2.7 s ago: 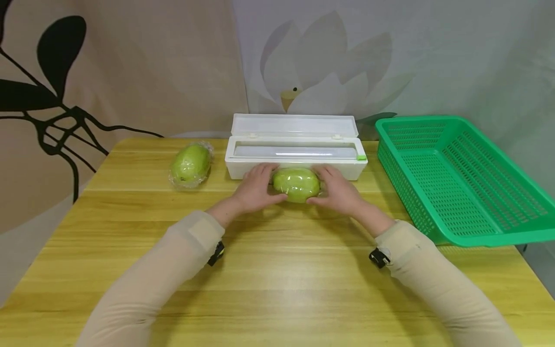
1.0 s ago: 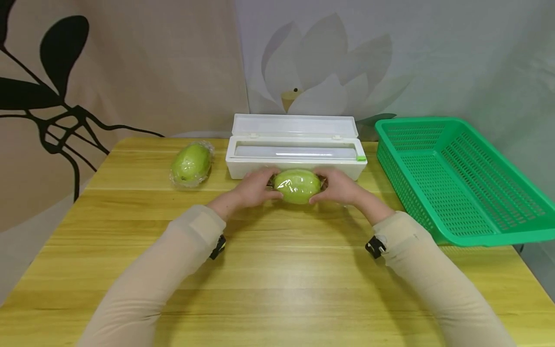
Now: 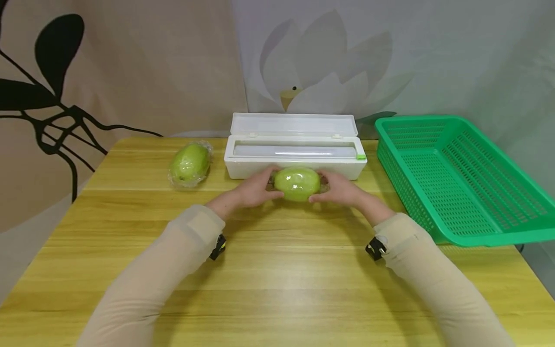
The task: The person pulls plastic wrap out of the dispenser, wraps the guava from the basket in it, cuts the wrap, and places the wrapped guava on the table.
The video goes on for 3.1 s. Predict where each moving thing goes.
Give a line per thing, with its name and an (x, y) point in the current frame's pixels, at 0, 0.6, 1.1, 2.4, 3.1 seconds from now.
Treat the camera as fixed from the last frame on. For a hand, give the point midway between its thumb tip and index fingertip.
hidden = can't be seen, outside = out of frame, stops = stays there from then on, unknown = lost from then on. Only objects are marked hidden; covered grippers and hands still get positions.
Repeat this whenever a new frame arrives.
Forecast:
right hand: (305, 188) (304, 185) (306, 185) (338, 163) unknown

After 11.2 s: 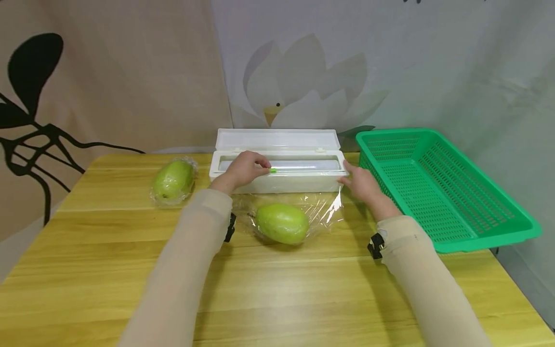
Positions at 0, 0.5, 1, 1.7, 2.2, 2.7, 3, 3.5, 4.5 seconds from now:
small green slide cutter: (272, 171) (256, 170) (247, 171) (232, 170) (226, 171) (225, 171) (224, 171) (215, 170) (215, 170)
left hand: (265, 170) (247, 170) (239, 171) (224, 170) (217, 171) (216, 171) (215, 171) (202, 174) (260, 178)

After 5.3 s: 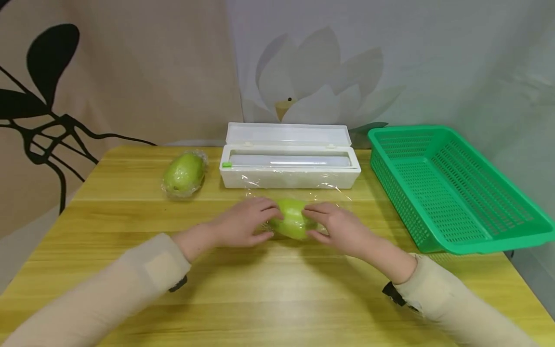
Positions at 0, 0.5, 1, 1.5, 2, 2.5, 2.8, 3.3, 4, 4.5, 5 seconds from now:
green guava: (292, 219) (295, 210) (298, 202) (299, 200) (298, 199) (298, 198) (297, 196) stops
clear plastic wrap sheet: (296, 207) (295, 201) (298, 197) (299, 196) (304, 197) (306, 196) (304, 195) (304, 195) (300, 194) stops
left hand: (273, 225) (281, 209) (287, 201) (291, 202) (290, 199) (291, 194) (288, 190) (289, 188) (289, 186) (286, 166) (290, 171)
right hand: (301, 220) (298, 207) (300, 203) (303, 194) (331, 180) (324, 175) (324, 174) (323, 173) (306, 189) stops

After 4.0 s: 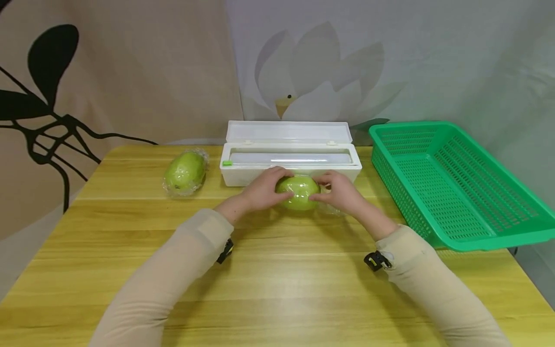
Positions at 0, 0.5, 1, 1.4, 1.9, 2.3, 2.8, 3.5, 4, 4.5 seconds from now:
green guava: (298, 193) (296, 192) (296, 192) (295, 194) (295, 195) (294, 195) (294, 197) (292, 199) stops
clear plastic wrap sheet: (300, 192) (297, 191) (297, 191) (297, 193) (297, 194) (296, 194) (294, 197) (292, 199) (293, 203) (295, 203)
left hand: (289, 184) (286, 164) (290, 169) (291, 170) (291, 171) (291, 177) (285, 194) (277, 194) (257, 190) (250, 186)
right hand: (306, 186) (305, 189) (306, 190) (306, 191) (306, 192) (306, 193) (306, 193) (294, 197) (292, 195) (296, 191)

